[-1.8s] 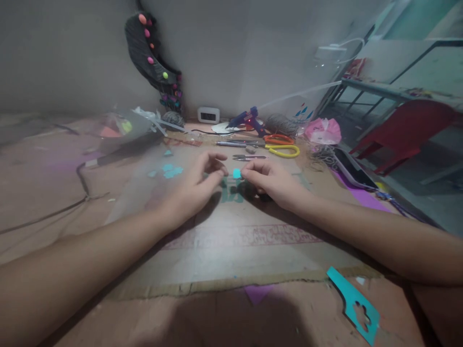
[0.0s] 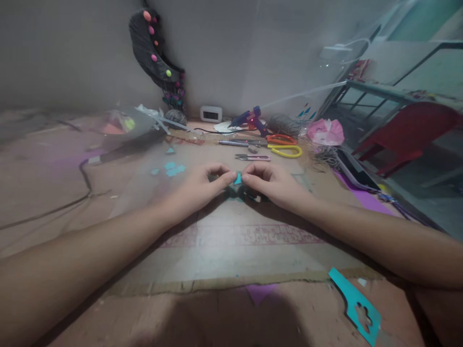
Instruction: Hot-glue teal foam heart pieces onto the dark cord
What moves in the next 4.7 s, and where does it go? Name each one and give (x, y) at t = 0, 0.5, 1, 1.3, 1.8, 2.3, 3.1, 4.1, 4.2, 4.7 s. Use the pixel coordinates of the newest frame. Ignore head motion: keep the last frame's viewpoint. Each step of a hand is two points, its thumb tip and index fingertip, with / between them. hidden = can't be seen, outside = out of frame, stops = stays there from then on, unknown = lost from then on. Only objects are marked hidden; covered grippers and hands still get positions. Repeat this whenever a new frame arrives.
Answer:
teal foam heart on dark cord: (238, 178) (237, 177) (238, 178) (237, 174) (238, 173) (241, 183) (239, 176) (229, 163) (229, 164) (232, 168)
pink thread snips: (252, 157) (252, 157) (252, 157) (252, 157) (252, 157) (252, 157) (251, 155) (245, 166) stops
left hand: (239, 173)/(233, 185) (237, 173)/(230, 184) (237, 173)/(230, 185) (236, 170)/(230, 182) (236, 170)/(230, 182) (240, 183)/(237, 191) (238, 176)/(234, 179) (230, 164)/(227, 168) (230, 166)/(227, 169) (233, 169)/(229, 173)
right hand: (240, 177)/(244, 184) (236, 178)/(240, 183) (236, 174)/(242, 184) (249, 162)/(248, 158) (243, 171)/(241, 177) (248, 165)/(248, 180) (260, 156)/(252, 153) (250, 172)/(237, 165) stops

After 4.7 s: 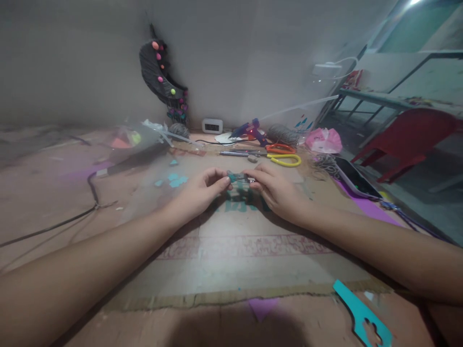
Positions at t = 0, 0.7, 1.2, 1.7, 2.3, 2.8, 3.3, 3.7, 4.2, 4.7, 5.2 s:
right hand: (251, 183)/(240, 178) (251, 183)/(241, 179) (254, 175)/(243, 169) (257, 176)/(246, 172) (251, 183)/(241, 179) (251, 184)/(240, 179) (254, 176)/(243, 172) (253, 179)/(242, 174) (251, 184)/(240, 179) (250, 185)/(240, 180) (252, 181)/(241, 175)

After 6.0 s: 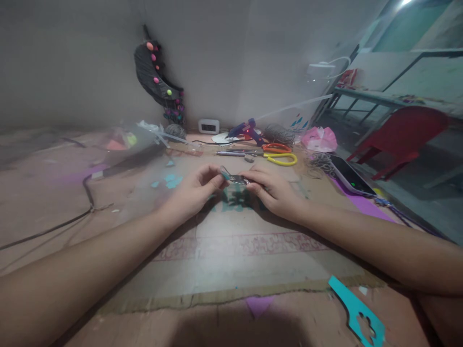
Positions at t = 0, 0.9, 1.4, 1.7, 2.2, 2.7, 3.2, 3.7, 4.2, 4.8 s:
teal foam heart on dark cord: (225, 176) (226, 178) (227, 177) (221, 171) (230, 178) (234, 186) (236, 186) (237, 188) (235, 187) (238, 191)
pink thread snips: (241, 179) (241, 180) (249, 166) (245, 175) (238, 211) (244, 212) stops
left hand: (231, 176)/(225, 178) (233, 178)/(226, 180) (233, 178)/(225, 181) (225, 172)/(223, 176) (229, 177)/(225, 182) (234, 188)/(231, 191) (235, 189)/(233, 193) (235, 192)/(233, 196) (234, 185)/(231, 194) (236, 189)/(233, 198)
right hand: (247, 184)/(235, 179) (246, 184)/(234, 179) (253, 173)/(241, 167) (245, 179)/(242, 174) (233, 212)/(233, 197) (235, 191)/(238, 190) (239, 183)/(241, 193) (239, 187)/(240, 191) (246, 182)/(237, 174) (244, 186)/(233, 171)

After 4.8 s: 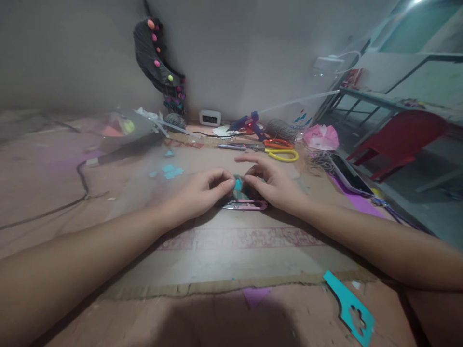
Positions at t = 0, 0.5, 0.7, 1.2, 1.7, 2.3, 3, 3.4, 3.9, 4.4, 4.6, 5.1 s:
teal foam heart on dark cord: (238, 184) (237, 183) (234, 178) (234, 178) (238, 181) (235, 180) (232, 176) (233, 177) (234, 174) (232, 173) (230, 171) (226, 166)
blue hot glue gun: (246, 121) (246, 121) (246, 121) (246, 121) (246, 121) (246, 121) (246, 121) (246, 121) (246, 121) (250, 114) (268, 104) (277, 159)
left hand: (236, 182)/(233, 192) (236, 181)/(231, 192) (233, 174)/(226, 188) (232, 174)/(227, 185) (237, 180)/(233, 191) (238, 187)/(232, 191) (234, 181)/(227, 188) (234, 183)/(228, 190) (233, 179)/(229, 187) (232, 178)/(228, 188) (231, 176)/(226, 186) (226, 170)/(223, 180)
right hand: (244, 180)/(234, 164) (243, 174)/(240, 177) (246, 176)/(244, 180) (253, 166)/(249, 173) (240, 179)/(242, 186) (238, 179)/(242, 187) (239, 180)/(238, 187) (254, 158)/(253, 164) (260, 134)/(261, 125) (251, 129)/(255, 126) (263, 121)/(266, 128) (267, 171)/(267, 177)

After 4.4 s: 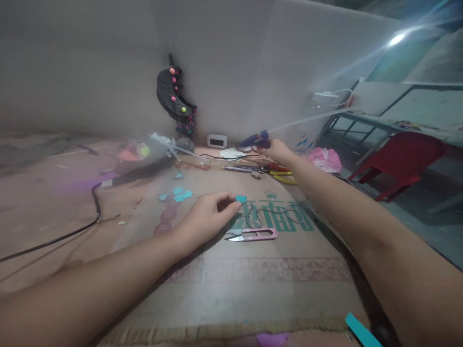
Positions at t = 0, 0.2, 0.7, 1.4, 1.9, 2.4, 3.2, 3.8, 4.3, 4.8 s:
teal foam heart on dark cord: (241, 199) (239, 196) (234, 191) (232, 190) (232, 190) (232, 190) (232, 190) (234, 192) stops
blue hot glue gun: (256, 141) (274, 135) (288, 193) (280, 201) stops
left hand: (241, 204)/(237, 214) (240, 201)/(234, 211) (235, 195)/(231, 205) (233, 194)/(229, 203) (234, 195)/(230, 203) (234, 195)/(230, 203) (234, 195)/(230, 203) (235, 197)/(231, 206) stops
right hand: (256, 152)/(259, 149) (267, 147)/(270, 153) (274, 197)/(274, 202) (267, 204)/(274, 206) (269, 205)/(274, 205) (268, 204)/(274, 204) (269, 202)/(276, 203) (268, 202)/(278, 201) (268, 202)/(277, 203) (268, 205)/(272, 206)

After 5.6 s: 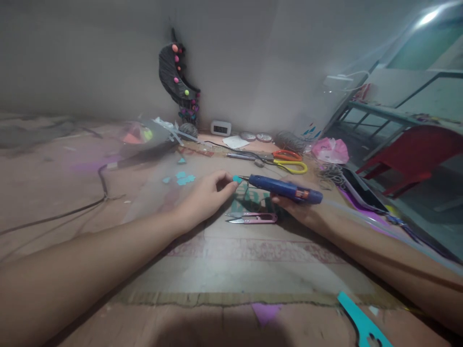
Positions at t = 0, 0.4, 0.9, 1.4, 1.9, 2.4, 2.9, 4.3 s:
teal foam heart on dark cord: (237, 179) (238, 179) (237, 179) (235, 177) (233, 172) (240, 183) (244, 190) (241, 180)
blue hot glue gun: (284, 190) (316, 141) (258, 130) stops
left hand: (238, 184)/(233, 192) (240, 183)/(235, 191) (239, 183)/(234, 191) (237, 180)/(231, 189) (235, 175)/(231, 183) (241, 187)/(234, 196) (244, 194)/(238, 203) (241, 184)/(235, 188)
right hand: (269, 196)/(274, 195) (303, 145)/(288, 160) (256, 135)/(257, 138) (264, 142)/(266, 138) (240, 194)/(230, 191) (251, 179)/(252, 181) (248, 177)/(245, 185) (244, 180)/(245, 184)

